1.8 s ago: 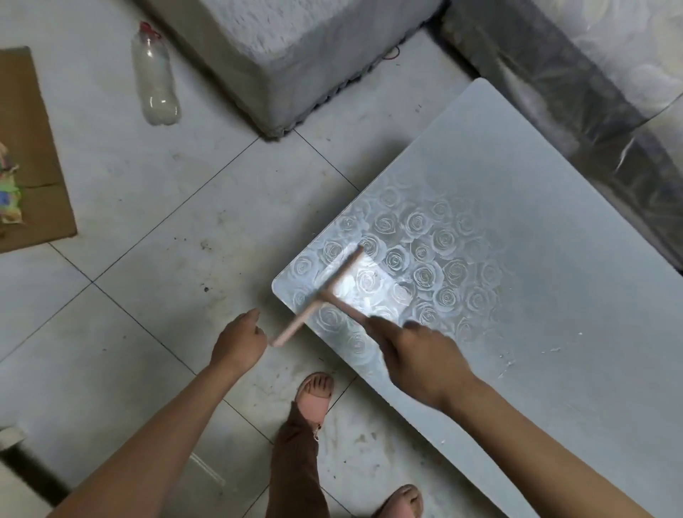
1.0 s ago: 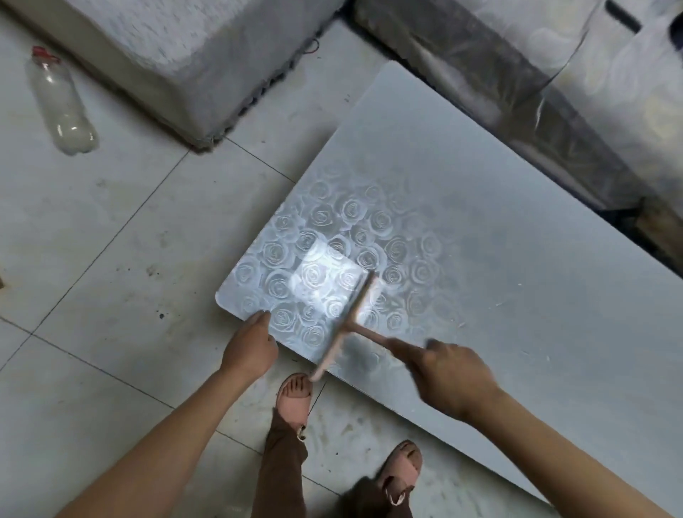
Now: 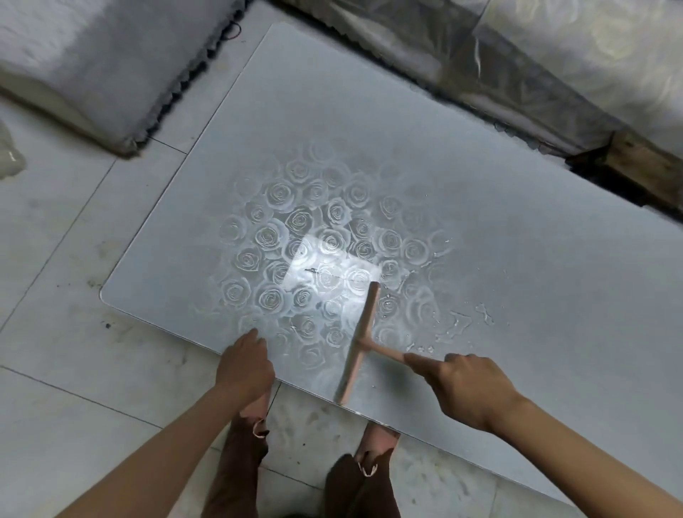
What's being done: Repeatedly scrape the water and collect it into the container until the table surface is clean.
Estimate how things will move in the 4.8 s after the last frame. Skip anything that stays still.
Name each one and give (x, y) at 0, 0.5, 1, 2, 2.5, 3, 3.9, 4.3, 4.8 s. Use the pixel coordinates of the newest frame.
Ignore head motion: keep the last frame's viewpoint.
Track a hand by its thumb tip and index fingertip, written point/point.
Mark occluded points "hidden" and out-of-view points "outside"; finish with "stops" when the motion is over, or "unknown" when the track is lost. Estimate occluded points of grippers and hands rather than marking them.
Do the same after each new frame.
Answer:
pink squeegee with grey grip: (376, 347) (370, 335) (296, 320) (392, 298) (336, 315) (376, 321) (350, 371) (438, 358) (419, 381)
left hand: (264, 353)/(263, 344) (289, 370)/(280, 347) (279, 336)/(271, 321) (368, 304)/(364, 303) (310, 323)/(308, 319) (350, 327)/(347, 323) (327, 375)/(326, 365) (415, 359)/(414, 350) (397, 392)/(391, 383)
right hand: (428, 368)/(398, 341) (416, 349)/(388, 325) (345, 324)/(332, 313) (448, 320)/(429, 308) (389, 333)/(369, 317) (435, 351)/(414, 329) (411, 393)/(384, 371) (504, 375)/(476, 358) (478, 381)/(450, 375)

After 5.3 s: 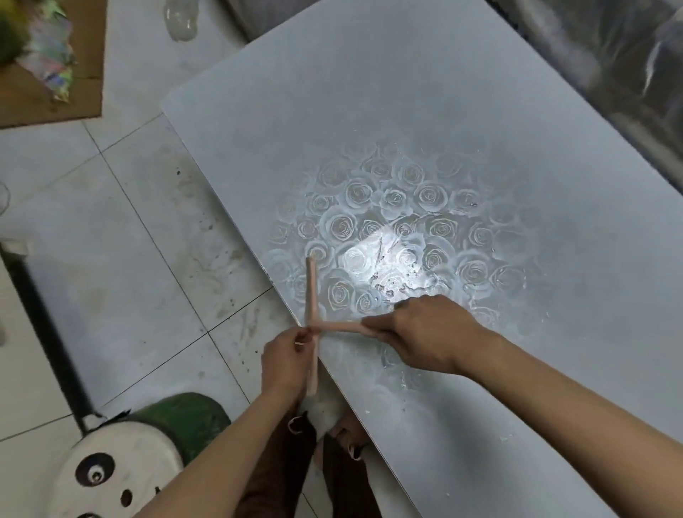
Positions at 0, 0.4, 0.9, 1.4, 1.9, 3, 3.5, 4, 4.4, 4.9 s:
pink squeegee with grey grip: (329, 326) (375, 312) (379, 273) (357, 258) (430, 270) (463, 152) (463, 39) (434, 149) (545, 140) (581, 197)
left hand: (310, 342)/(312, 333) (294, 330)/(296, 313) (253, 329)/(258, 310) (254, 312)/(258, 293) (300, 289)/(310, 258) (332, 192)/(342, 174) (342, 105)/(354, 101) (363, 110)/(372, 109) (403, 129)/(414, 122) (424, 154)/(446, 152)
right hand: (370, 324)/(354, 316) (434, 317)/(407, 295) (425, 267)/(405, 255) (402, 254)/(386, 245) (481, 285)/(467, 270) (488, 196)/(482, 202) (477, 59)/(457, 57) (437, 164)/(433, 139) (557, 140)/(547, 153) (602, 202)/(579, 214)

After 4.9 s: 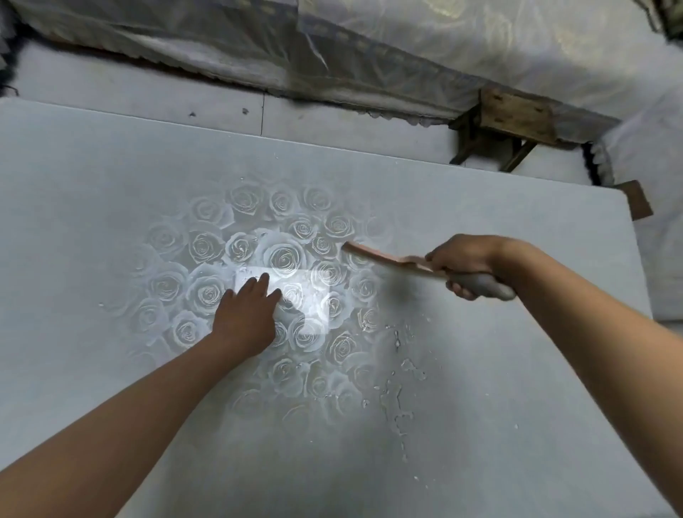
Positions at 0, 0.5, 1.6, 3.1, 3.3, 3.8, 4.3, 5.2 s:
pink squeegee with grey grip: (422, 264) (453, 281) (423, 241) (274, 133) (275, 126) (221, 130) (333, 161) (390, 300)
left hand: (265, 313)/(277, 284) (278, 314)/(274, 289) (282, 287)/(275, 285) (251, 227)/(193, 172) (250, 240)/(192, 172) (248, 242)/(190, 170) (249, 241)/(191, 169) (278, 285)/(262, 244)
right hand: (439, 262)/(432, 277) (476, 297)/(449, 288) (438, 258)/(413, 237) (316, 131)/(286, 130) (311, 119)/(275, 117) (254, 105)/(227, 113) (379, 171)/(347, 143) (413, 336)/(401, 305)

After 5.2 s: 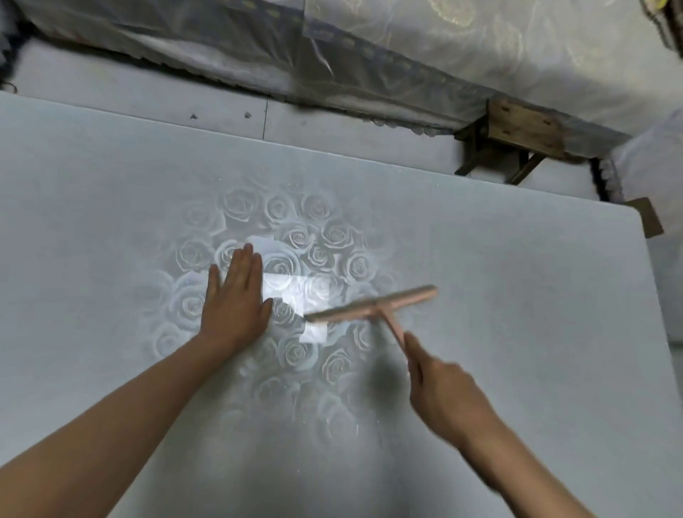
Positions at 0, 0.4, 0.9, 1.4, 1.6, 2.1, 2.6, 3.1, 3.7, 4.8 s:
pink squeegee with grey grip: (390, 319) (422, 330) (508, 431) (610, 460) (593, 462) (588, 451) (600, 455) (550, 463) (558, 446) (483, 363)
left hand: (270, 298)/(255, 253) (263, 388)/(265, 347) (278, 465)/(272, 414) outside/(374, 479) outside/(373, 490) outside/(360, 490) outside/(364, 490) outside/(421, 465) outside/(416, 488) outside
right hand: (413, 361)/(402, 325) (442, 366)/(422, 335) (570, 484)/(542, 448) outside/(672, 483) (666, 493)/(636, 472) (658, 467)/(619, 443) (678, 485)/(645, 464) (611, 488)/(580, 466) (611, 457)/(584, 441) (542, 341)/(519, 336)

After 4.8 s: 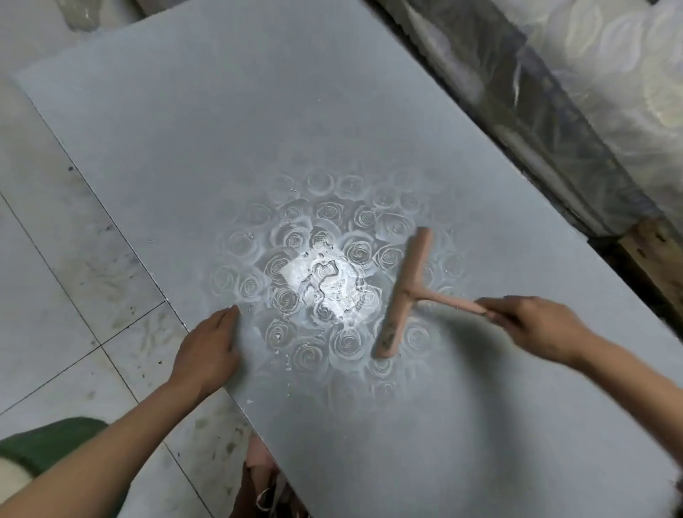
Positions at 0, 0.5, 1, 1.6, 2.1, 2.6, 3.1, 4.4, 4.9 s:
pink squeegee with grey grip: (424, 295) (398, 251) (338, 256) (244, 307) outside outside outside (103, 455) (329, 353)
purple rectangular container: hidden hidden hidden hidden outside outside outside outside (107, 431)
left hand: (227, 341)/(233, 303) (200, 339)/(175, 316) (186, 333)/(173, 323) (100, 414)/(118, 387) outside outside outside outside (145, 489)/(136, 477)
right hand: (485, 313)/(471, 303) (446, 231)/(430, 228) (384, 227)/(368, 227) (292, 279)/(285, 274) outside outside outside (164, 479)/(174, 465) (389, 363)/(388, 361)

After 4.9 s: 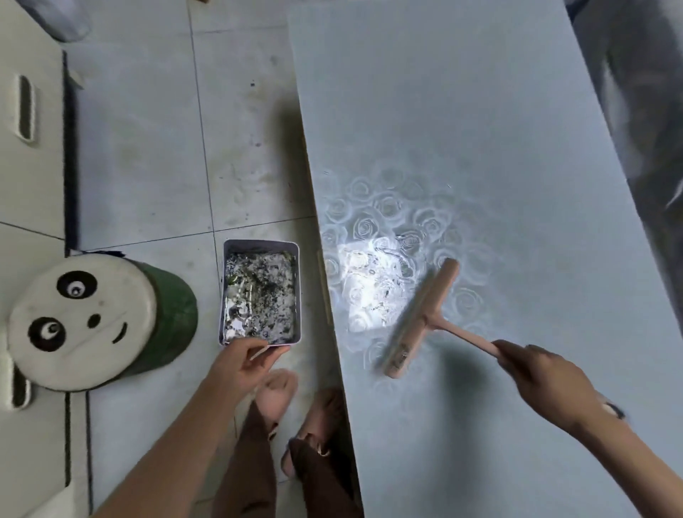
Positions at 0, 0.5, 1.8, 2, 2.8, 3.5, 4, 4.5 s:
pink squeegee with grey grip: (443, 325) (424, 302) (376, 271) (368, 266) (450, 264) (392, 248) (360, 236) (365, 240)
purple rectangular container: (260, 293) (293, 276) (293, 275) (293, 275) (292, 275) (291, 268) stops
left hand: (269, 346)/(270, 333) (312, 319)/(312, 309) unknown
right hand: (497, 356)/(490, 355) (475, 331)/(463, 315) unknown

